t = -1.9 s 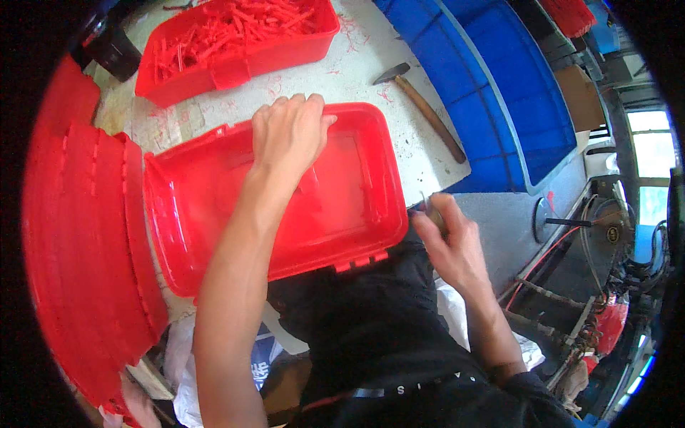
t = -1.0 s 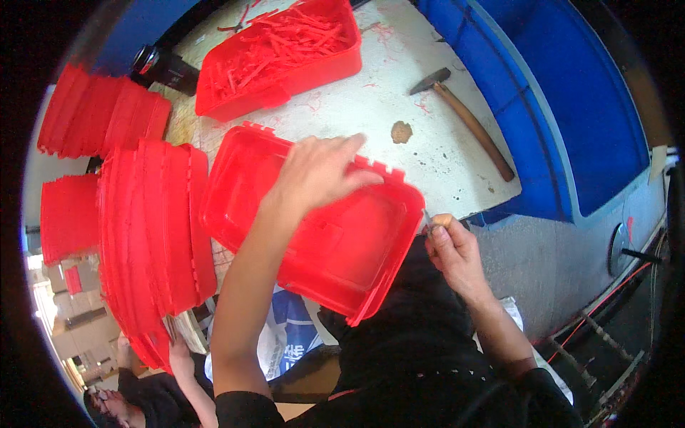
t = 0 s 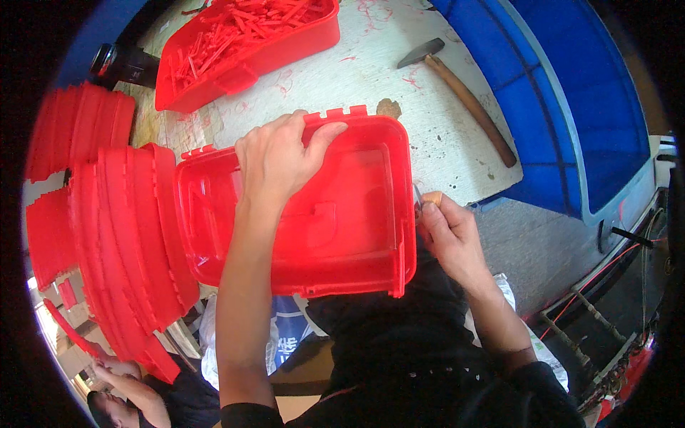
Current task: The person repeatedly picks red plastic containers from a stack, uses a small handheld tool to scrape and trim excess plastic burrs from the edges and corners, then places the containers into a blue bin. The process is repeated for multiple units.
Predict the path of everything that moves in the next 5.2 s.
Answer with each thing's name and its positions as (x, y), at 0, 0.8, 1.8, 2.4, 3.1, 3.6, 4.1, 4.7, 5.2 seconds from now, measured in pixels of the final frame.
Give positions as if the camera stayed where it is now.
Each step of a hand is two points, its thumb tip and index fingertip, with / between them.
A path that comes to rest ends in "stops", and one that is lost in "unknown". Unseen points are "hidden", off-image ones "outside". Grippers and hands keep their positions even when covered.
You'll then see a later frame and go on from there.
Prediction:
small trimming knife with yellowish handle: (422, 205) (440, 174) (443, 170) (443, 175) (438, 267) (439, 210) (430, 207) (453, 228) (437, 275)
left hand: (339, 125)/(299, 137) (347, 127)/(308, 127) (349, 118)/(315, 120) (350, 120)/(314, 121) (348, 120)/(310, 119) (341, 124)/(301, 123) (336, 122)/(296, 124) (336, 123)/(297, 124) (329, 130)/(291, 130)
right hand: (424, 205)/(416, 217) (451, 182)/(452, 179) (445, 177)/(455, 177) (446, 180)/(456, 183) (448, 270)/(452, 269) (448, 225)/(451, 218) (445, 218)/(447, 218) (429, 233)/(450, 223) (427, 276)/(441, 274)

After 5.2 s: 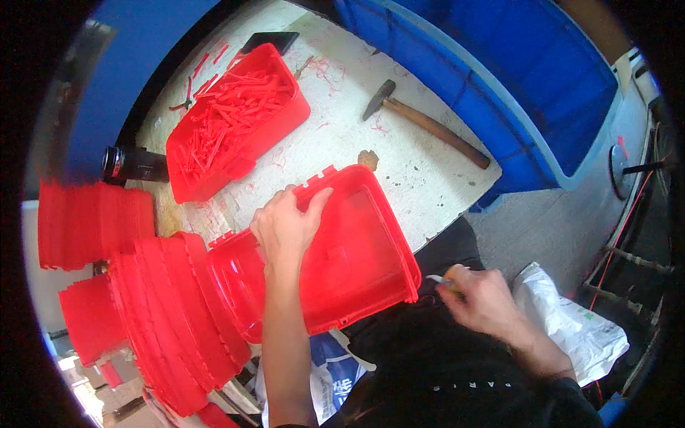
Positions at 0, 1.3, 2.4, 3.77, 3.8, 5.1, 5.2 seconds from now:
red plastic toolbox lid: (316, 257) (270, 278) (297, 234) (323, 257) stops
small trimming knife with yellowish handle: (448, 285) (416, 165) stops
red plastic carry handle: hidden hidden hidden (431, 267) (423, 275) (322, 243) (329, 242)
left hand: (325, 191)/(295, 199) (243, 308)/(236, 298) (307, 362)/(307, 364) (291, 281)/(273, 246) (285, 263)/(268, 237) (254, 198)/(254, 206) (253, 199)/(253, 207)
right hand: (441, 288)/(452, 282) (376, 248)/(364, 212) (359, 236)/(350, 227) (412, 320)/(402, 290) (411, 311)/(402, 280) (321, 249)/(324, 244) (320, 239)/(322, 237)

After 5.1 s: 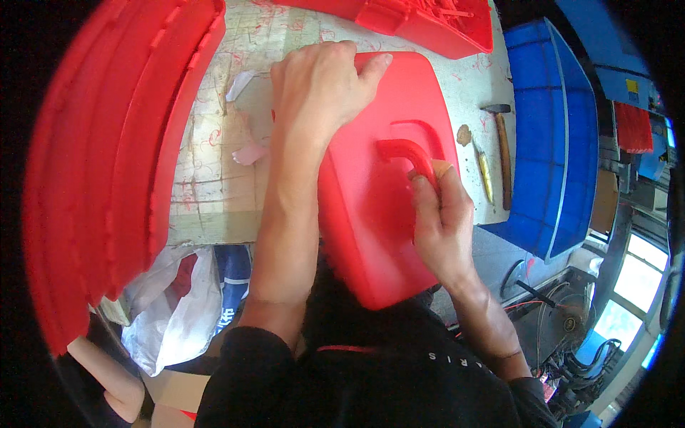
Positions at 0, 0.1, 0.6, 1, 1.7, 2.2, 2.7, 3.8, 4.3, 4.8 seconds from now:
red plastic toolbox lid: (383, 182) (380, 182) (391, 176) (381, 174) (443, 193) (442, 206) (499, 330) (487, 320) (479, 310) (473, 307)
small trimming knife with yellowish handle: (484, 171) (484, 171) (484, 171) (484, 171) (484, 171) (441, 239) (529, 206) (434, 262) (439, 284) (438, 281)
red plastic carry handle: (423, 169) (429, 174) (446, 178) (444, 182) (420, 178) (391, 168) hidden (403, 272) (412, 273) (418, 276)
left hand: (386, 61)/(345, 62) (386, 61)/(344, 60) (387, 83)/(351, 80) (384, 91)/(349, 86) (376, 87)/(351, 60) (436, 122)/(406, 114) (386, 295)/(381, 263) (333, 300)/(321, 232) (351, 307)/(332, 235) (357, 307)/(338, 238)
right hand: (422, 174)/(417, 170) (426, 164)/(418, 162) (446, 164)/(444, 158) (429, 152)/(428, 145) (492, 140)/(498, 128) (435, 239)/(435, 236) (515, 210)/(527, 195) (430, 263)/(431, 256) (431, 279)/(435, 271) (427, 283)/(431, 277)

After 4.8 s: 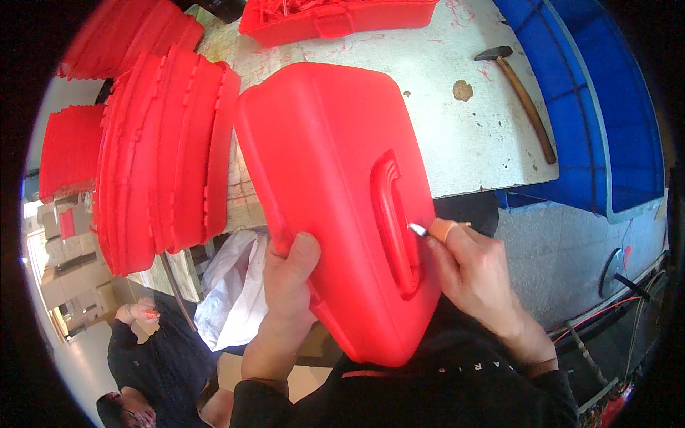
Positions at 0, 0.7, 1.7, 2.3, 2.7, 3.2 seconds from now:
red plastic toolbox lid: (342, 209) (101, 117) (97, 134) hidden hidden hidden
small trimming knife with yellowish handle: (426, 234) (456, 164) (456, 146) (457, 132) stops
left hand: (292, 233)/(313, 195) (91, 334)/(45, 222) (128, 136)/(116, 139) (176, 37)/(156, 28) (570, 215)/(570, 211) (639, 302)/(637, 304)
right hand: (432, 246)/(435, 238) (448, 179)/(455, 155) (468, 188)/(470, 163) (560, 273)/(563, 266) (568, 262)/(563, 258) (631, 294)/(627, 292)

